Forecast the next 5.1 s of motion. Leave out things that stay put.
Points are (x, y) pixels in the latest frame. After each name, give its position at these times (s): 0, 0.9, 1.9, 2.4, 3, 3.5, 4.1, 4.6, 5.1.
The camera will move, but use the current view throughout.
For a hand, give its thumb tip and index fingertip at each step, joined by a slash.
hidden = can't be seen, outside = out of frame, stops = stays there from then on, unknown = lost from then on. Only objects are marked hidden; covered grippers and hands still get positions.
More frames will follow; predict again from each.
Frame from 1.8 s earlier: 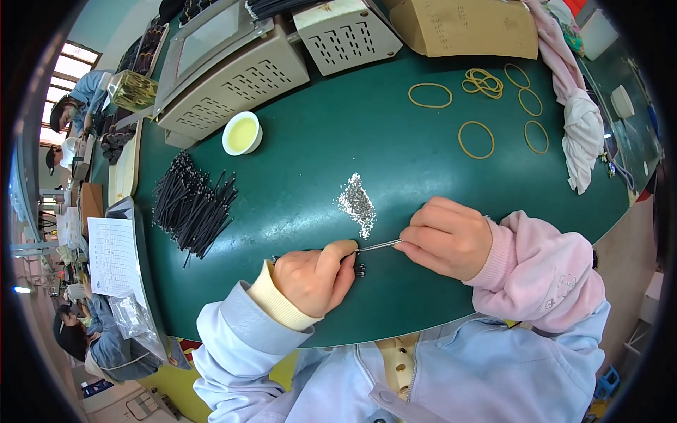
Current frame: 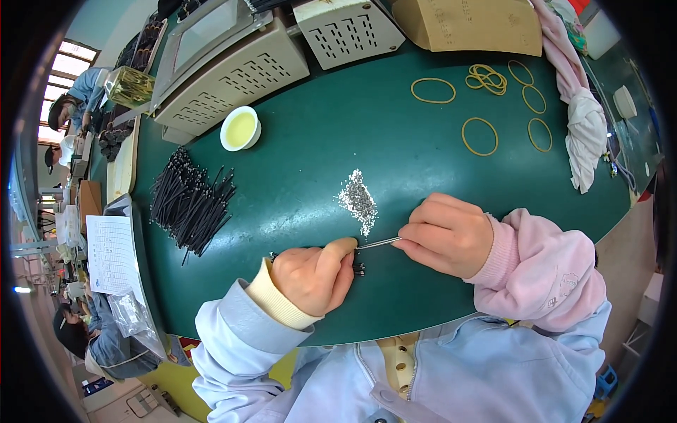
metal tweezers: (389, 240) hidden (407, 217) (414, 219) (418, 232) (415, 229) (453, 193) (475, 185) (491, 180)
bundle of short black wires: (358, 265) (346, 276) (359, 204) (347, 225) (356, 224) (358, 223) (405, 194) (370, 196) (223, 125)
left hand: (344, 258)/(348, 245) (341, 281)/(302, 222) (352, 229)/(352, 199) (338, 240)/(349, 225) (342, 235)/(351, 221) (341, 232)/(357, 214) (381, 208)/(397, 182) (363, 207)/(370, 181) (217, 123)/(215, 122)
right hand: (402, 245)/(411, 239) (338, 294)/(318, 270) (354, 218)/(331, 192) (353, 226)/(317, 201) (342, 232)/(316, 206) (350, 226)/(319, 200) (393, 182)/(365, 168) (346, 197)/(329, 167) (476, 141)/(433, 116)

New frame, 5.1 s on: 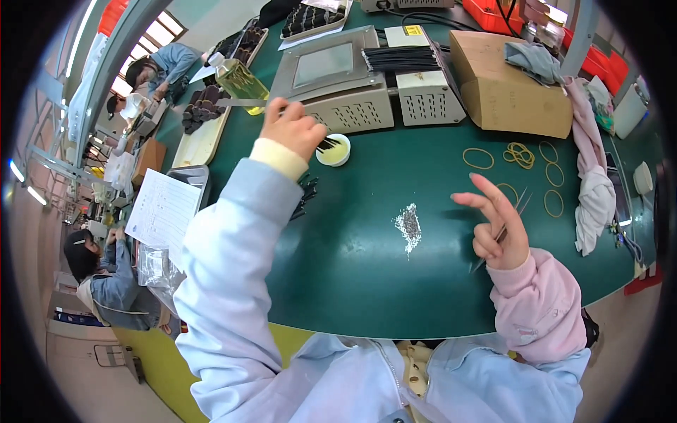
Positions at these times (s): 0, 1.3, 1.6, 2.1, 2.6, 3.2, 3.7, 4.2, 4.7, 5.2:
metal tweezers: (505, 228) (497, 235) (497, 233) (498, 232) (483, 245) (414, 69) (409, 63) (424, 303) (469, 262) (452, 259)
bundle of short black wires: (324, 143) (314, 74) (313, 77) (311, 104) (278, 201) hidden hidden hidden hidden hidden
bundle of short black wires: hidden hidden hidden hidden hidden (397, 61) (397, 61) (390, 288) (423, 263) (413, 245)
left hand: (320, 140)/(318, 139) (301, 64)/(304, 68) (300, 67)/(302, 72) (304, 100)/(303, 94) (266, 201)/(269, 184) (286, 213)/(279, 188) (279, 219)/(273, 195) (389, 294)/(398, 247) (412, 292)/(424, 267) (414, 261)/(426, 260)
right hand: (498, 197)/(473, 177) (484, 215)/(458, 199) unknown

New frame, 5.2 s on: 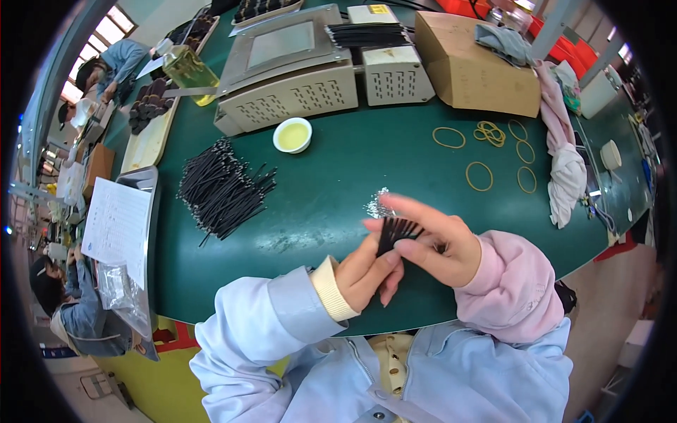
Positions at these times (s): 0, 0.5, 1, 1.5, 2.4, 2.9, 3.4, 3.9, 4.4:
metal tweezers: (441, 247) (445, 245) (414, 234) (405, 251) (405, 253) (405, 254) (404, 252) (416, 249) (404, 253)
bundle of short black wires: (394, 235) (390, 240) (369, 257) (352, 272) (359, 279) stops
left hand: (395, 252)/(407, 248) (392, 250)/(402, 243) (357, 259)/(370, 245) (339, 258)/(358, 243) (363, 267)/(371, 249) (364, 267)/(370, 250) (366, 263)/(374, 249) (358, 266)/(369, 248) (364, 263)/(373, 251)
right hand: (406, 243)/(386, 205) (404, 249)/(380, 220) (432, 239)/(421, 222) (425, 254)/(421, 245) unknown

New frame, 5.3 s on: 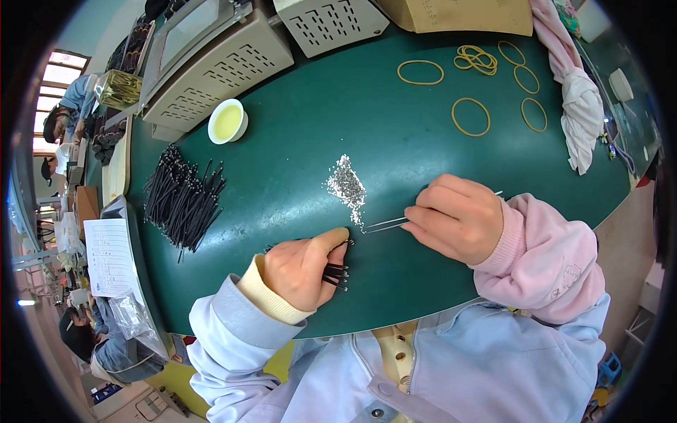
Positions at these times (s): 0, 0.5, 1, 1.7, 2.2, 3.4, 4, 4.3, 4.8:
metal tweezers: (400, 222) (385, 233) (386, 231) (394, 229) (385, 232) (397, 227) (385, 234) (386, 231) (399, 228)
right hand: (415, 227)/(415, 218) (401, 237)/(403, 229) (400, 235)/(399, 226) (409, 232)/(412, 226) (400, 236)/(403, 230) (411, 231)/(418, 223) (399, 238)/(399, 227) (398, 237)/(403, 229) (415, 232)/(412, 220)

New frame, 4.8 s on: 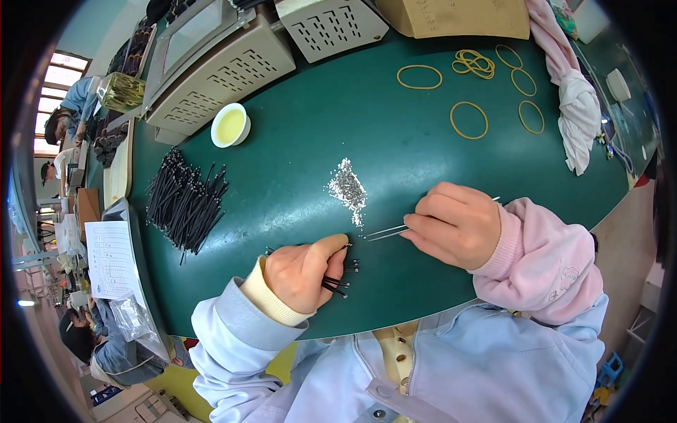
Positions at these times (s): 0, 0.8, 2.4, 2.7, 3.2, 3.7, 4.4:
metal tweezers: (400, 229) (388, 234) (385, 234) (385, 232) (369, 257) (398, 223) (393, 231)
bundle of short black wires: (332, 281) (336, 282) (336, 281) (336, 281) (336, 262) (342, 248) (342, 255)
right hand: (416, 234)/(413, 222) (400, 239)/(405, 233) (396, 238)/(402, 232) (397, 237)/(404, 232) (384, 259)/(384, 249) (414, 227)/(412, 215) (408, 233)/(412, 227)

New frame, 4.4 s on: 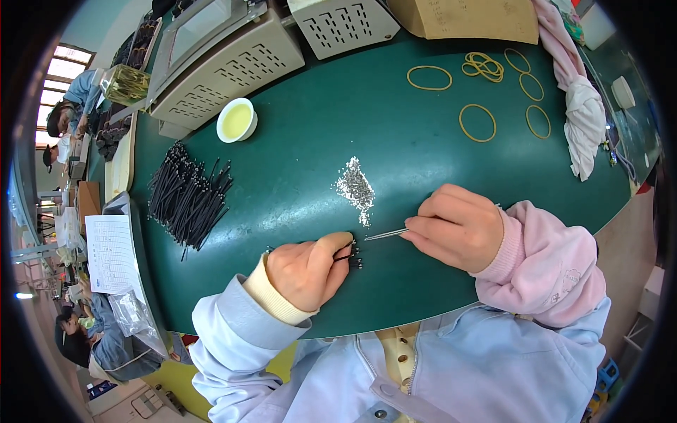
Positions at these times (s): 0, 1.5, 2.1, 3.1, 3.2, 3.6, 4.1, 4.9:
metal tweezers: (399, 232) hidden (403, 229) (388, 232) (388, 233) (400, 227) (390, 233) (373, 251)

